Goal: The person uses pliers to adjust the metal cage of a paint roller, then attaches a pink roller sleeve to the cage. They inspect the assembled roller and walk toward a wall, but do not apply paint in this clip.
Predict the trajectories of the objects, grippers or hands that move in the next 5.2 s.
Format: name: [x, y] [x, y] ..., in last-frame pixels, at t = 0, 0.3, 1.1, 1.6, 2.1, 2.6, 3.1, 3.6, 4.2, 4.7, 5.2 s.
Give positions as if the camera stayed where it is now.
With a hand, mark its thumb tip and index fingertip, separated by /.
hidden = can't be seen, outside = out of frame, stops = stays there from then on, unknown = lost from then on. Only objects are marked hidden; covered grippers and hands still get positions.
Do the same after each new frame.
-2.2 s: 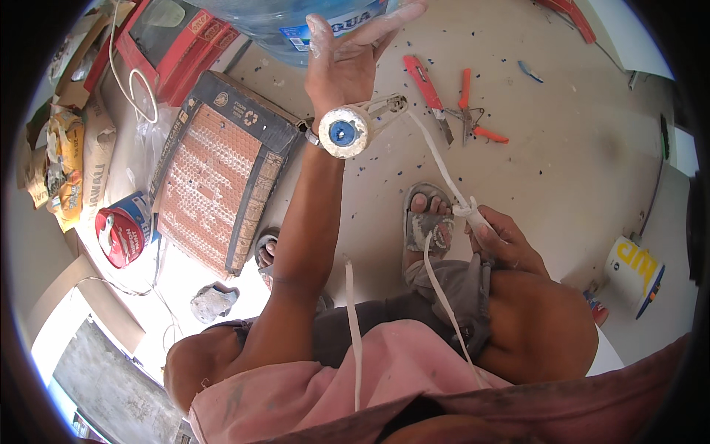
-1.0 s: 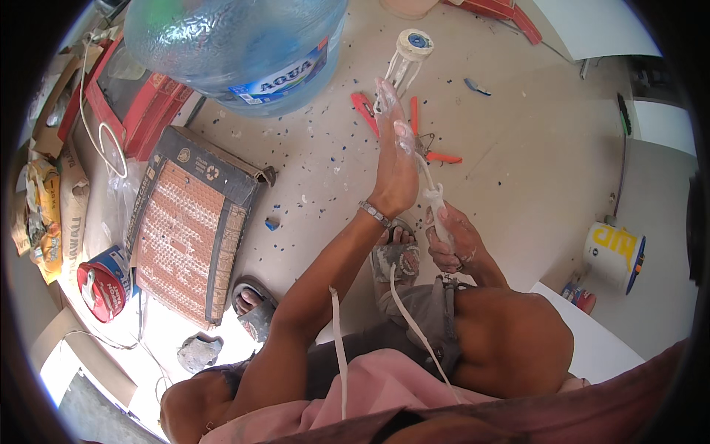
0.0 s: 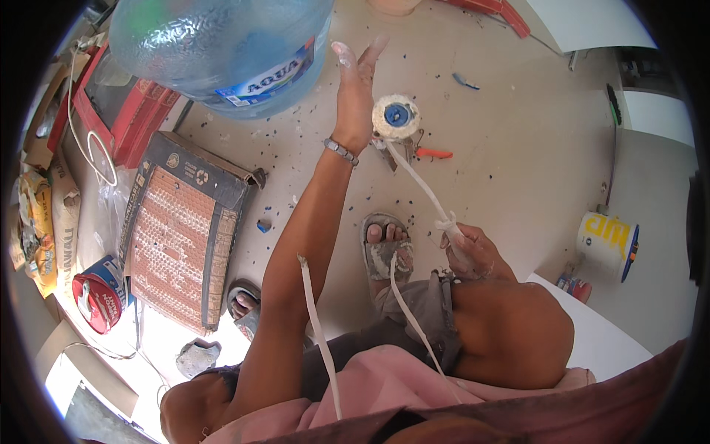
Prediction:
white paint roller frame: [388, 144] [404, 98] [406, 105] [403, 118] [394, 153] [458, 69] [380, 85] [326, 142] [197, 215] [166, 260] [152, 294]
orange-handled pliers: [417, 149] [417, 149] [417, 149] [417, 149] [417, 149] [417, 149] [417, 149] [417, 149] [422, 112] [207, 228] [192, 221]
left hand: [339, 48]/[378, 43] [367, 113]/[376, 98] [398, 122]/[398, 87] [380, 110]/[376, 77] [346, 65]/[377, 42] [420, 127]/[416, 113] [396, 127]/[414, 129] [334, 192]/[339, 193] [206, 274]/[214, 273] [179, 296]/[189, 300] [178, 322]/[184, 321]
right hand: [458, 231]/[446, 245] [442, 196]/[428, 209] [435, 223]/[425, 235] [439, 230]/[427, 241] [444, 244]/[436, 250] [422, 186]/[414, 189] [378, 231]/[370, 232] [433, 159]/[420, 130] [447, 126]/[421, 109] [181, 219]/[177, 177] [367, 111]/[387, 101]

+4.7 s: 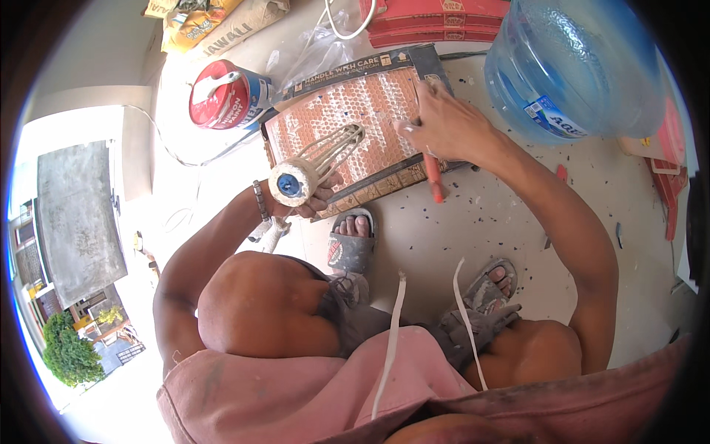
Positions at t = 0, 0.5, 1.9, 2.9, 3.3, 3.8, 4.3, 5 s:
white paint roller frame: [348, 135] [292, 144] [134, 361] [225, 394] [240, 391] [270, 404] [258, 402] [263, 386]
orange-handled pliers: [428, 155] [403, 141] stops
red utility knife: [561, 175] [561, 175] [561, 175] [364, 151] [357, 193] [353, 202] [264, 195] [256, 217]
left hand: [329, 171]/[332, 182] [293, 186]/[299, 191] [163, 414]/[170, 417] [245, 428]/[251, 424] [256, 431]/[261, 426] [289, 440]/[295, 436] [281, 439]/[286, 435] [291, 417]/[296, 414]
right hand: [409, 126]/[429, 95] [564, 194]/[577, 199] [556, 403]/[557, 399] [302, 156]/[303, 133] [281, 217]/[302, 202] [293, 226]/[300, 211] [222, 224]/[242, 204] [247, 240]/[261, 215]

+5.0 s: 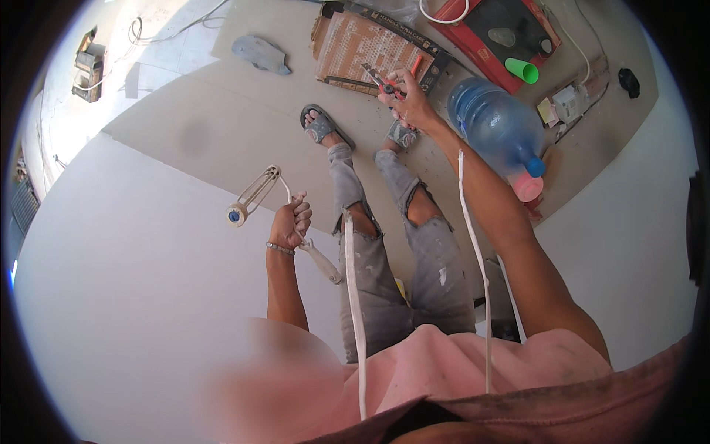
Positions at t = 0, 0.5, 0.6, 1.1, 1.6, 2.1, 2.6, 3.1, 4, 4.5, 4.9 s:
white paint roller frame: [273, 173] [282, 169] [282, 170] [290, 174] [288, 182] [119, 189] [45, 294] hidden hidden hidden hidden
red utility knife: [384, 85] [384, 89] [382, 90] [396, 89] [368, 55] [368, 55] hidden hidden hidden hidden hidden
left hand: [299, 197]/[304, 193] [308, 196]/[312, 193] [309, 197]/[312, 194] [317, 201]/[319, 195] [315, 193]/[315, 188] [175, 188]/[173, 192] unknown
right hand: [381, 95]/[389, 88] [377, 99]/[390, 101] [377, 97]/[391, 103] [396, 101]/[404, 105] [422, 124]/[419, 123] [239, 301]/[248, 273] [70, 352]/[63, 339] unknown

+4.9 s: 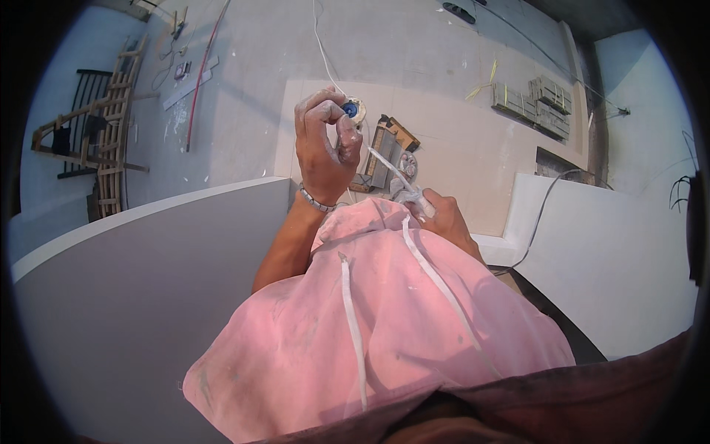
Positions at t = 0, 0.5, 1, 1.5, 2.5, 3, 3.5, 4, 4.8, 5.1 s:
white paint roller frame: [366, 144] [343, 35] outside outside [99, 148] [94, 228] [105, 286] [112, 318] [118, 319] [122, 320]
left hand: [347, 115]/[340, 110] [298, 7]/outside [172, 4]/outside [101, 49]/[111, 38] [83, 170]/[86, 167] [104, 251]/[105, 253] [113, 307]/[113, 300] [115, 332]/[116, 326] [130, 326]/[130, 325] [144, 340]/[143, 339]
right hand: [411, 208]/[418, 206] [412, 95]/[419, 95] [276, 18]/[286, 16] [200, 6]/[206, 6] [123, 103]/[130, 109] [98, 202]/[105, 203] [98, 265]/[106, 266] [103, 298]/[107, 299] [112, 309]/[115, 309] [117, 313]/[120, 311]

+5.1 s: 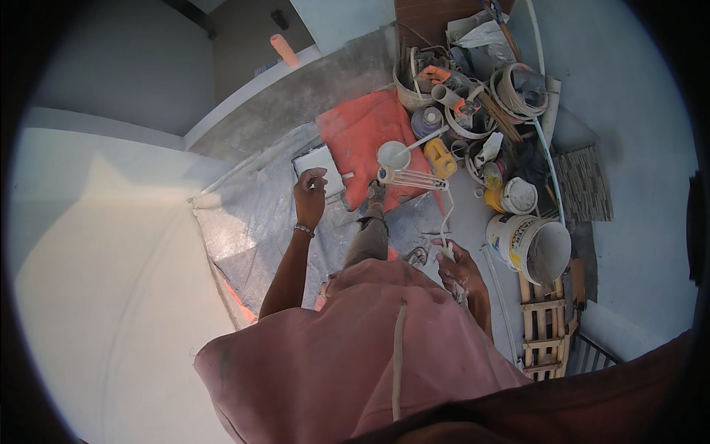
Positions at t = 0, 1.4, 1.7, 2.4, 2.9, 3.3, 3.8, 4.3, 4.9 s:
white paint roller frame: [443, 184] [452, 139] [448, 129] [453, 129] [499, 172] [500, 224] [509, 233] [486, 164] [440, 101]
pink roller sleeve: [284, 50] [290, 57] [287, 55] [337, 62] [407, 68] [429, 91] [392, 114] [365, 105] [357, 93]
left hand: [317, 177]/[323, 171] [284, 50]/[281, 51] [281, 50]/[279, 49] [312, 78]/[314, 79] [374, 67]/[378, 69] [401, 76]/[404, 78] [355, 114]/[357, 118] [350, 121]/[345, 118] [366, 113]/[365, 112]
right hand: [438, 255]/[434, 246] [428, 181]/[435, 182] [429, 170]/[434, 173] [436, 170]/[441, 168] [462, 196]/[468, 195] [464, 234]/[467, 235] [473, 250]/[476, 248] [475, 196]/[470, 198] [451, 113]/[452, 126]

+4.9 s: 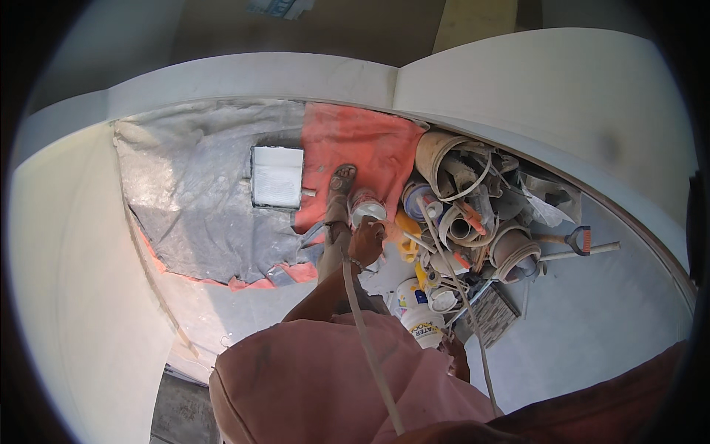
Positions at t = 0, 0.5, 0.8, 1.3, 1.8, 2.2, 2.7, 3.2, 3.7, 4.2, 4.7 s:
white paint roller frame: [453, 275] [455, 287] [459, 282] [454, 295] [469, 328] [422, 338] [271, 362] [202, 371] [187, 366] [188, 399] [200, 423]
pink roller sleeve: [392, 233] [393, 242] [389, 245] [384, 269] [364, 326] [310, 362] [249, 386] [283, 390] [317, 367] [276, 392] [256, 431]
left hand: [380, 235]/[381, 233] [382, 250]/[384, 244] [377, 251]/[381, 246] [361, 263]/[361, 261] [331, 330]/[330, 330] [288, 368]/[291, 364] [256, 391]/[258, 391] [288, 392]/[292, 390] [317, 372]/[322, 369] [283, 398]/[285, 394] [264, 435]/[265, 433]
right hand: [446, 325]/[438, 319] [451, 318]/[442, 315] [455, 316]/[445, 313] [437, 319]/[429, 312] [444, 351]/[440, 339] [417, 354]/[414, 340] [296, 365]/[299, 351] [226, 377]/[229, 366] [204, 368]/[207, 363] [196, 396]/[196, 392] [206, 419]/[206, 415]

